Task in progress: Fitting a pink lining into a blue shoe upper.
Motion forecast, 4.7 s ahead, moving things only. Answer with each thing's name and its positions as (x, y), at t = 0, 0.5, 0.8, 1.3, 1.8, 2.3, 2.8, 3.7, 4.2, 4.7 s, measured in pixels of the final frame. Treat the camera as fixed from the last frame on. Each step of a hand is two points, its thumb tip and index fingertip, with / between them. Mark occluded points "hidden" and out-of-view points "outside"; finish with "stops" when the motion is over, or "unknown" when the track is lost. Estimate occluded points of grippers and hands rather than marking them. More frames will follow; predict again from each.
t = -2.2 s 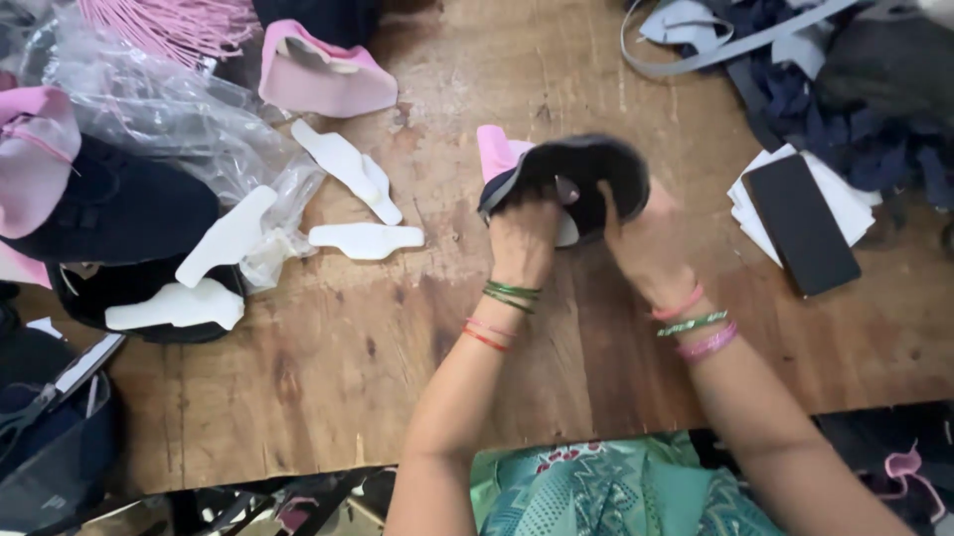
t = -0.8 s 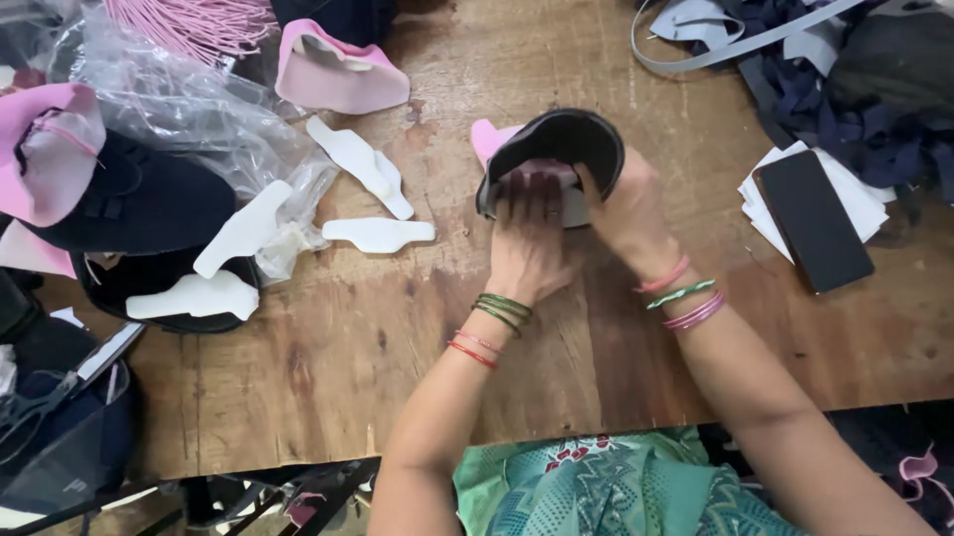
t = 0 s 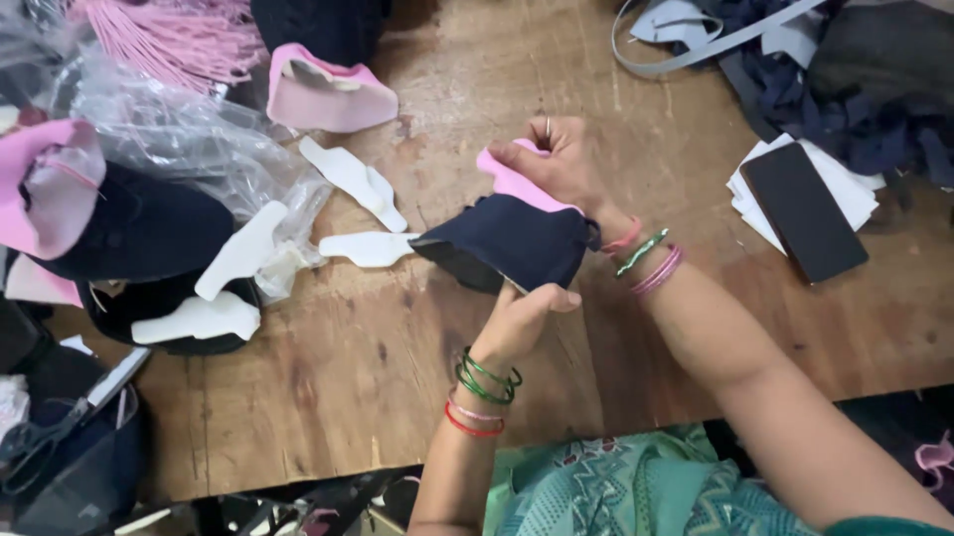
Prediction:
navy shoe upper with pink lining: (510, 231) (545, 179) (540, 163) (535, 150) (559, 136) (547, 154) (551, 133) (534, 113) (543, 118) (544, 153)
left hand: (562, 294)/(565, 288) (554, 224)/(552, 192) (535, 191)/(536, 193) (558, 206)/(541, 167) (565, 199)/(542, 154) (571, 196)/(552, 164) (585, 204)/(546, 158) (575, 195)/(545, 153) (586, 217)/(550, 166) (538, 172)/(534, 158)
right hand: (501, 154)/(521, 170) (584, 201)/(559, 174) (584, 177)/(567, 148) (562, 184)/(565, 156) (558, 183)/(557, 159) (575, 192)/(575, 185) (502, 148)/(500, 134) (513, 162)/(504, 136) (526, 155)/(511, 134) (530, 236)/(529, 225)

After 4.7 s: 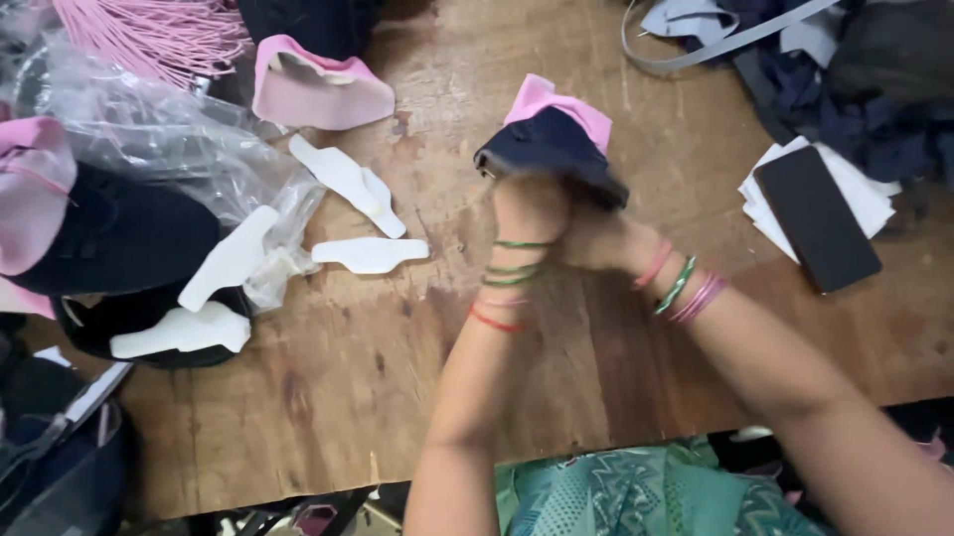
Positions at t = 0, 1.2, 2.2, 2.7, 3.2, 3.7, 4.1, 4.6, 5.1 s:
navy shoe upper with pink lining: (552, 141) (541, 219) (528, 192) (540, 182) (712, 299) (673, 392) (676, 404) (679, 410) (670, 391)
left hand: (544, 161)/(539, 145) (530, 247)/(525, 222) (533, 268)/(517, 235) (497, 246)/(472, 214) (624, 393)/(645, 354) (616, 365)/(615, 356) (624, 361)/(614, 352) (633, 354)/(621, 349) (614, 371)/(595, 347)
right hand: (536, 231)/(535, 218) (555, 267)/(547, 228) (496, 232)/(486, 214) (520, 230)/(505, 206) (628, 273)/(640, 250) (642, 383)/(635, 369) (674, 426)/(666, 409) (723, 521)/(707, 494) (663, 454)/(642, 419)

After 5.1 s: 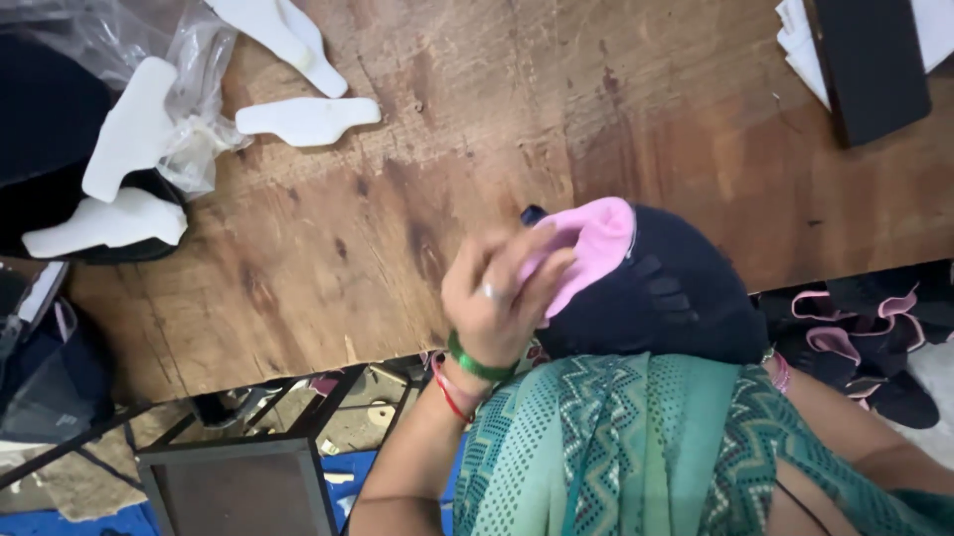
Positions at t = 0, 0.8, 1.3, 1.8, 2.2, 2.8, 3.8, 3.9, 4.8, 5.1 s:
navy shoe upper with pink lining: (644, 286) (574, 251) (571, 259) (534, 232) (581, 83) (590, 53) (572, 18) (577, 9) (586, 40) (592, 1)
left hand: (577, 270)/(554, 243) (561, 270)/(556, 247) (558, 272)/(532, 262) (510, 228)/(506, 211) (580, 156)/(580, 111) (535, 103)/(551, 61) (529, 62)/(537, 22) (535, 66)/(544, 24) (536, 83)/(534, 76) (535, 73)/(531, 45)
right hand: (633, 346)/(615, 311) (591, 272)/(563, 226) (587, 260)/(584, 220) (584, 194)/(571, 169) (610, 33)/(586, 46) outside/(590, 14) outside outside (581, 94)/(567, 75) (492, 56)/(499, 37)

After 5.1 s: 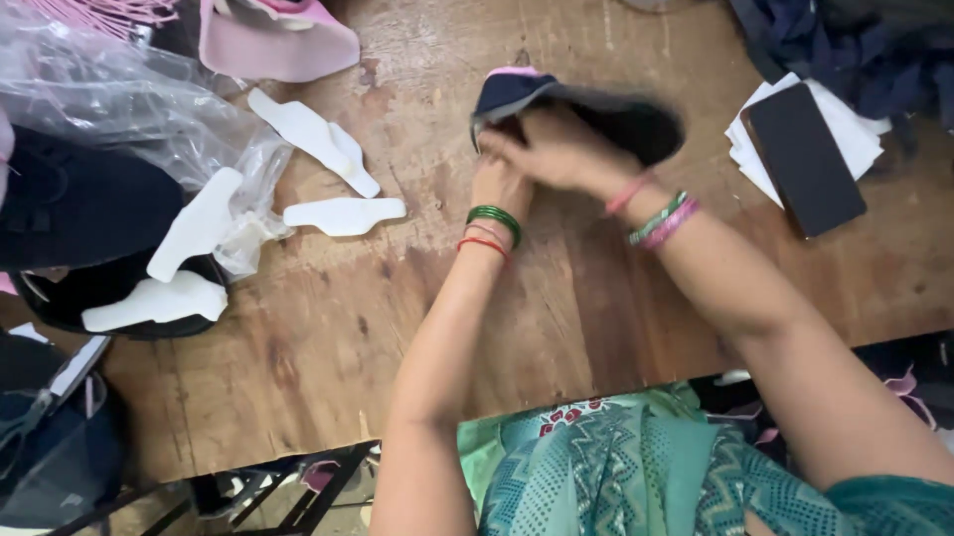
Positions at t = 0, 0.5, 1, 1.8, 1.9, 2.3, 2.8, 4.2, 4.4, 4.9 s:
navy shoe upper with pink lining: (574, 110) (570, 122) (561, 161) (557, 153) (567, 150) (575, 161) (607, 147) (607, 149) (610, 141) (613, 141)
left hand: (529, 163)/(525, 142) (528, 166)/(522, 172) (542, 230)/(526, 204) (549, 241)/(530, 198) (551, 246)/(534, 200) (523, 200)/(528, 185) (581, 197)/(573, 143) (576, 225)/(558, 171) (597, 213)/(564, 163) (578, 210)/(571, 174)
right hand: (497, 147)/(502, 134) (545, 154)/(534, 135) (546, 238)/(537, 193) (521, 176)/(503, 163) (540, 188)/(525, 171) (536, 186)/(521, 177) (607, 161)/(577, 138) (615, 174)/(591, 148) (608, 167)/(593, 138) (604, 159)/(588, 134)

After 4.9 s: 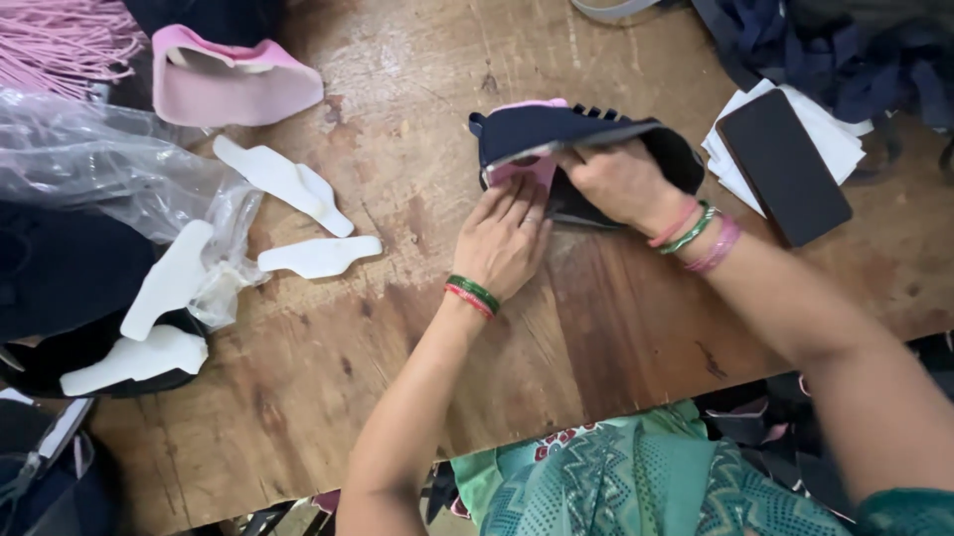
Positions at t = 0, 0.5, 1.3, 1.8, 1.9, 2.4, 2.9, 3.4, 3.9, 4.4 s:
navy shoe upper with pink lining: (578, 149) (583, 148) (580, 148) (568, 150) (546, 164) (493, 164) (454, 160) (458, 147) (467, 124) (476, 139)
left hand: (548, 222)/(539, 185) (577, 220)/(550, 172) (587, 228)/(545, 159) (574, 263)/(541, 217) (555, 266)/(535, 238) (507, 265)/(509, 249) (461, 192)/(461, 172) (485, 156)/(493, 134) (483, 142)/(489, 139) (484, 206)/(492, 179)
right hand: (572, 167)/(554, 143) (591, 190)/(578, 161) (587, 197)/(565, 162) (556, 201)/(542, 168) (510, 200)/(503, 187) (474, 215)/(463, 184) (485, 201)/(474, 177) (497, 157)/(494, 139) (520, 151)/(506, 144) (505, 168)/(497, 159)

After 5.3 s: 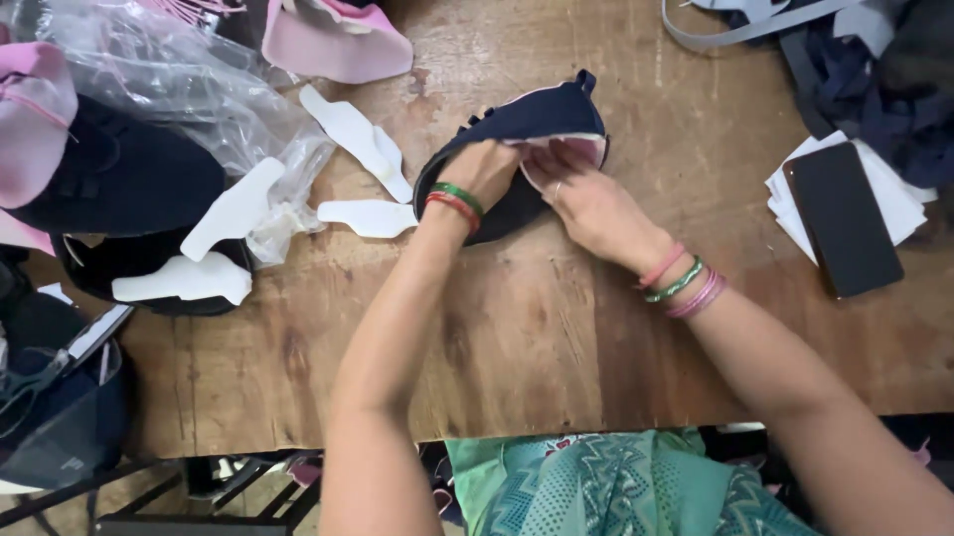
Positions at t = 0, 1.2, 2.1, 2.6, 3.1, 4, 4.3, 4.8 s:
navy shoe upper with pink lining: (516, 149) (588, 225) (616, 209) (532, 181) (525, 200) (540, 204) stops
left hand: (503, 156)/(507, 157) (654, 171)/(650, 114) (588, 281)/(580, 241) (478, 232)/(479, 225) (508, 192)/(514, 187) (539, 245)/(545, 215) (539, 245)/(557, 192) (542, 266)/(548, 206)
right hand: (548, 198)/(523, 163) (568, 297)/(596, 250) (549, 225)/(547, 212) (555, 226)/(545, 195) (557, 232)/(544, 207) (578, 249)/(552, 214) (559, 281)/(559, 210) (579, 264)/(558, 204)

